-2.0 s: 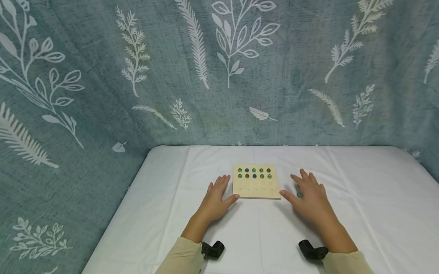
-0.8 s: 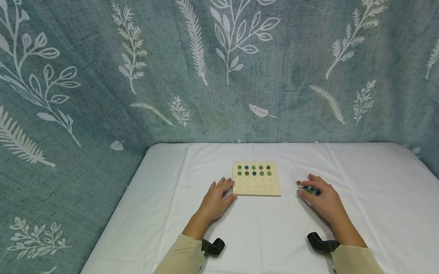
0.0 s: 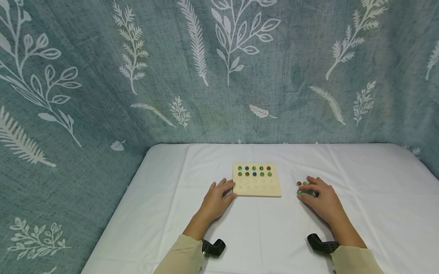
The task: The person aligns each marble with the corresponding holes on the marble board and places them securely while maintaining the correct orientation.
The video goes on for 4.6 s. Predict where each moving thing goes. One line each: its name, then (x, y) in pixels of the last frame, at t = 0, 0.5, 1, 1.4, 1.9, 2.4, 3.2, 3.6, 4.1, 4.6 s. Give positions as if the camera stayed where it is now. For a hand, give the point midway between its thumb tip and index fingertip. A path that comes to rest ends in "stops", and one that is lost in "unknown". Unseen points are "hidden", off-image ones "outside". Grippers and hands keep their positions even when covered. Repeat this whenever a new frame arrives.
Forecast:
green glass marble: (300, 192) (300, 192) (300, 192) (300, 191) (299, 191) (299, 192) (270, 179) (245, 177) (240, 179) (240, 180)
right hand: (300, 189) (300, 190) (300, 190) (300, 190) (300, 190) (301, 189) (272, 176) (248, 174) (243, 177) (243, 178)

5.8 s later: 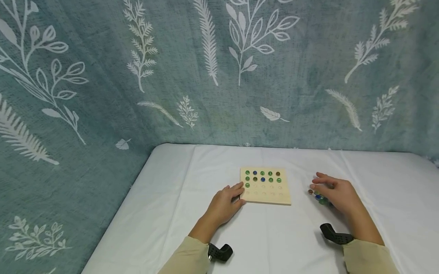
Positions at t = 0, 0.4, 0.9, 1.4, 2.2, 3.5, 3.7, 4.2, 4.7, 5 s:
reddish-brown glass marble: (311, 192) (311, 192) (311, 192) (311, 192) (310, 191) (274, 174) (263, 176) (256, 184) stops
right hand: (312, 180) (311, 186) (308, 188) (308, 188) (307, 187) (274, 171) (264, 174) (258, 182) stops

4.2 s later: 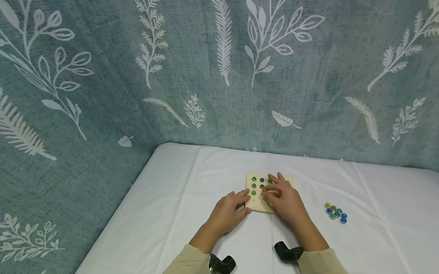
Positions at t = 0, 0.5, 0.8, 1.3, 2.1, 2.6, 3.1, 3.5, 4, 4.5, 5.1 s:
right hand: (266, 189) (264, 192) (264, 192) (265, 192) (300, 194) (324, 199) stops

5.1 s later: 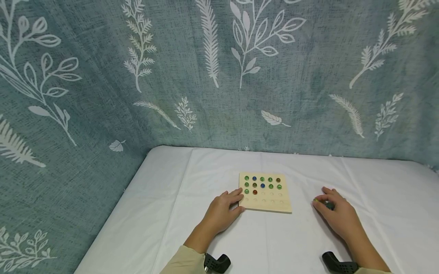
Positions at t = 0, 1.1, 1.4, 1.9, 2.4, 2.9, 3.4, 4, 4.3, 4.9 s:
yellow-green glass marble: (316, 201) (298, 193) (272, 192) (249, 198) stops
right hand: (315, 196) (298, 190) (274, 191) (251, 196) (250, 197) unknown

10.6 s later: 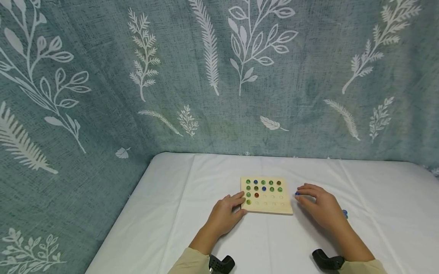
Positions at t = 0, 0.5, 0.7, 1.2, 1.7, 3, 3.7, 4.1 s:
blue glass marble: (297, 193) (268, 196) (262, 198) (258, 201) stops
right hand: (298, 192) (270, 194) (264, 197) (260, 200) (260, 200) (267, 200) (270, 197) (307, 194)

